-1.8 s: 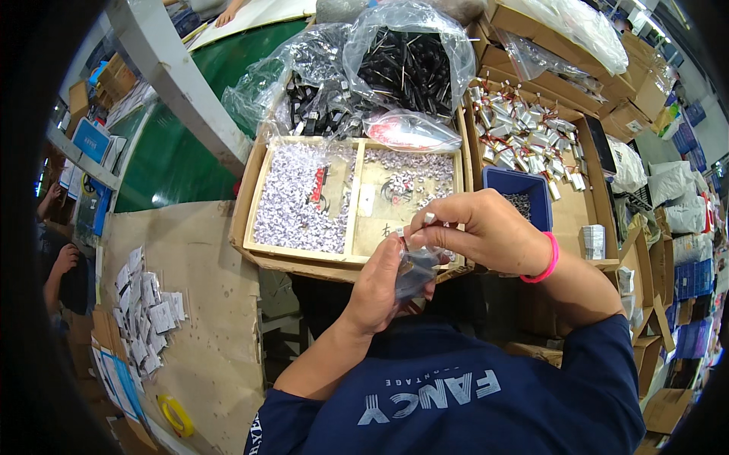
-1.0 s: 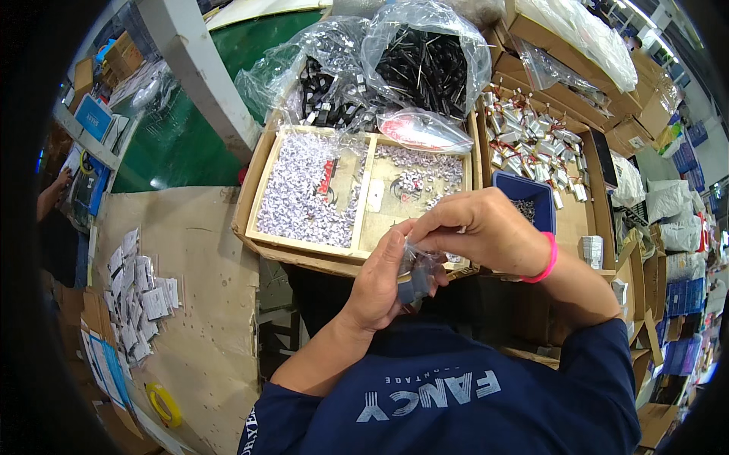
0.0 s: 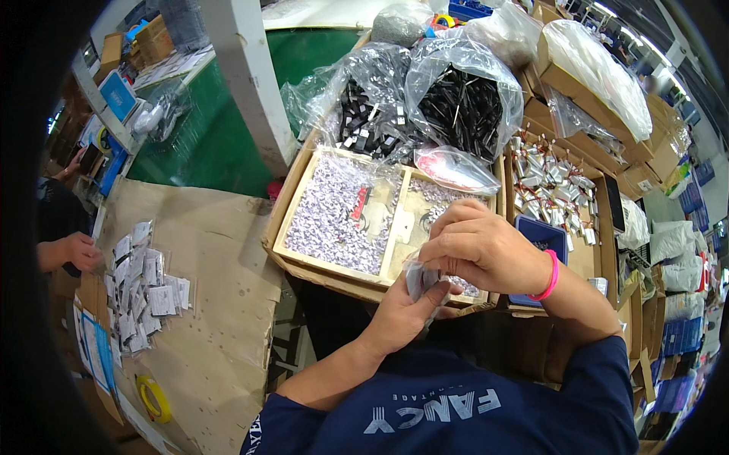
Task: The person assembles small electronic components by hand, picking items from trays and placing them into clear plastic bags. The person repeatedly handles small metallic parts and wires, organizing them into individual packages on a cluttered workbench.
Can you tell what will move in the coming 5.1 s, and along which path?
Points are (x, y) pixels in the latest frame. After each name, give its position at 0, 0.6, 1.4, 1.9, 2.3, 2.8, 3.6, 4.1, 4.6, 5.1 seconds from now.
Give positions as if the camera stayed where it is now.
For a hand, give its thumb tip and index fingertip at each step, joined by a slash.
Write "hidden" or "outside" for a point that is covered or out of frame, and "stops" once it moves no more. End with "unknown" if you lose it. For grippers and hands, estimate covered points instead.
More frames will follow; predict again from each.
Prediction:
clear zip bag of parts: (423, 282) (378, 270) (447, 286) (455, 291) (434, 279) (410, 273) (430, 279) (457, 293) (463, 289) (455, 300)
black USB charger: hidden hidden (471, 257) (457, 284) (430, 273) (411, 280) (428, 276) (460, 291) (465, 294) (435, 284)
small black screwdriver: hidden hidden hidden hidden hidden hidden (485, 207) (480, 242) (465, 264) (434, 298)
left hand: (444, 282)/(446, 263) (395, 276)/(401, 260) (465, 308)/(467, 276) (470, 306)/(471, 283) (454, 295)/(454, 271) (431, 301)/(432, 269) (437, 315)/(444, 260) (461, 322)/(473, 280) (463, 327)/(476, 289) (460, 316)/(470, 289)
right hand: (437, 265)/(427, 257) (382, 141)/(384, 140) (489, 255)/(478, 246) (475, 271)/(467, 262) (460, 285)/(458, 275) (481, 121)/(479, 115) (491, 206)/(468, 206) (500, 214)/(481, 212) (480, 234)/(471, 218) (461, 280)/(448, 261)

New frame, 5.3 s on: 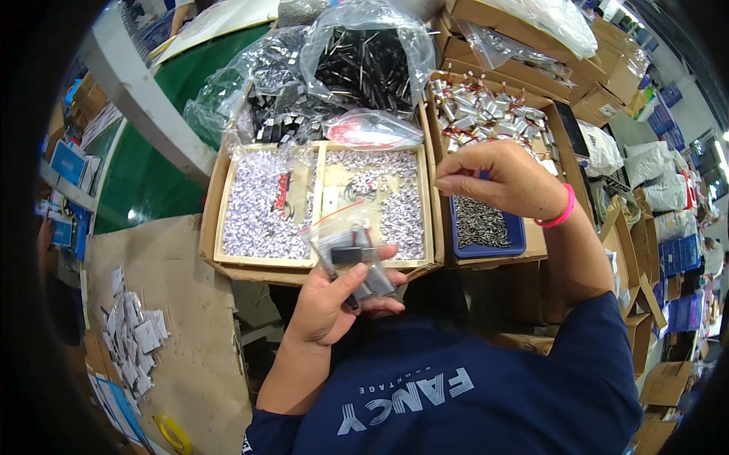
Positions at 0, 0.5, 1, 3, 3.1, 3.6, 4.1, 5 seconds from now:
clear zip bag of parts: (347, 253) (354, 249) (404, 245) (315, 287) (315, 289) (314, 287) (312, 277) (371, 252)
black USB charger: (347, 255) (353, 250) (397, 254) (331, 288) (330, 289) (331, 285) (322, 277) (373, 255)
small metal screws: hidden (468, 216) (425, 214) hidden hidden hidden hidden hidden
small white plastic parts: hidden hidden hidden hidden hidden (302, 184) (286, 204) hidden
left hand: (362, 266)/(373, 237) (372, 260)/(375, 233) (412, 259)/(414, 238) (342, 294)/(347, 269) (340, 294)/(346, 269) (341, 293)/(346, 268) (335, 285)/(336, 263) (393, 266)/(397, 234)
right hand: (450, 192)/(443, 184) (475, 224)/(471, 213) (441, 220)/(430, 209) (299, 220)/(291, 215) (293, 226)/(283, 222) (310, 186)/(312, 182) (299, 207)/(296, 202) (405, 221)/(399, 212)

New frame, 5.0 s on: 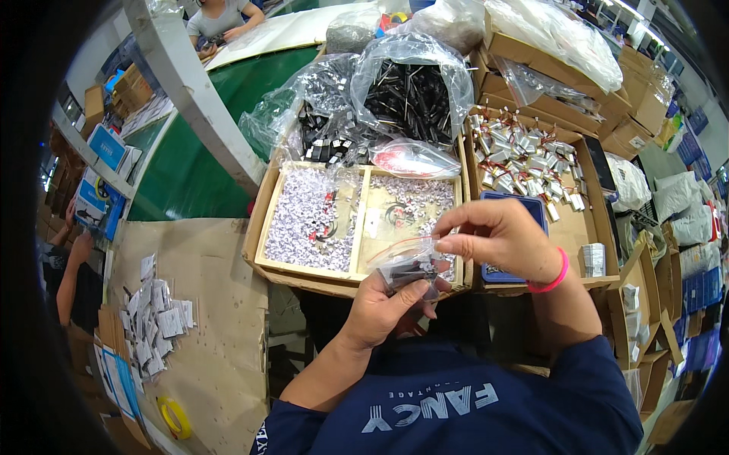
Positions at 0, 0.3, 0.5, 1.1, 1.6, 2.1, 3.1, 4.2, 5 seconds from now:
clear zip bag of parts: (408, 267) (417, 280) (426, 286) (431, 292) (432, 282) (451, 267) (159, 239) stops
empty clear zip bag: hidden hidden hidden hidden hidden hidden (413, 171) (404, 259) (439, 340)
left hand: (425, 284)/(432, 255) (424, 289)/(426, 251) (419, 279)/(419, 256) (434, 266)/(431, 257) (394, 261)/(400, 259) (416, 276)/(416, 269) (288, 269)/(294, 262) (385, 263)/(390, 245) (431, 334)/(424, 322)
right hand: (440, 242)/(436, 234) (439, 263)/(435, 256) (442, 268)/(439, 258) (444, 264)/(448, 257) (451, 262)/(459, 260) (425, 278)/(435, 272) (416, 185)/(418, 181) (434, 249)/(429, 246) (449, 341)/(449, 335)

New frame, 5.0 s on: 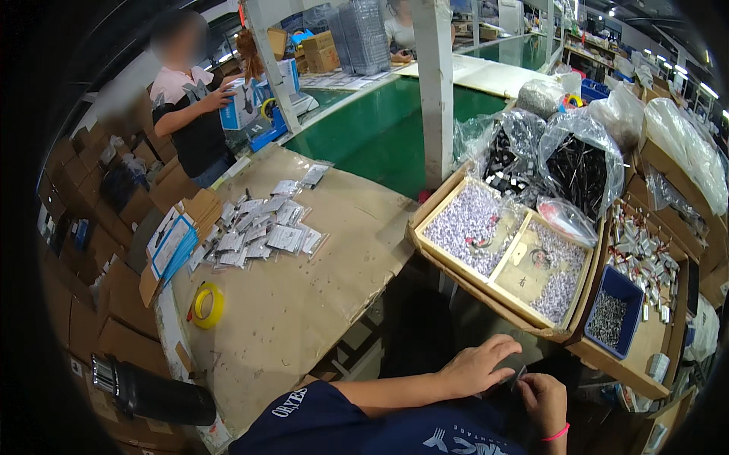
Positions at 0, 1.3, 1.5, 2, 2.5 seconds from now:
empty clear zip bag: (514, 379) (506, 411) (516, 415) (519, 411) (491, 410)
left hand: (514, 367)/(513, 356) (491, 423)/(486, 422) (495, 420)/(490, 418) (500, 418)/(497, 417) (502, 401)/(510, 397)
right hand: (520, 385)/(522, 380) (493, 425)/(497, 427) (501, 428)/(503, 431) (509, 435)/(512, 427) (508, 421)/(491, 411)

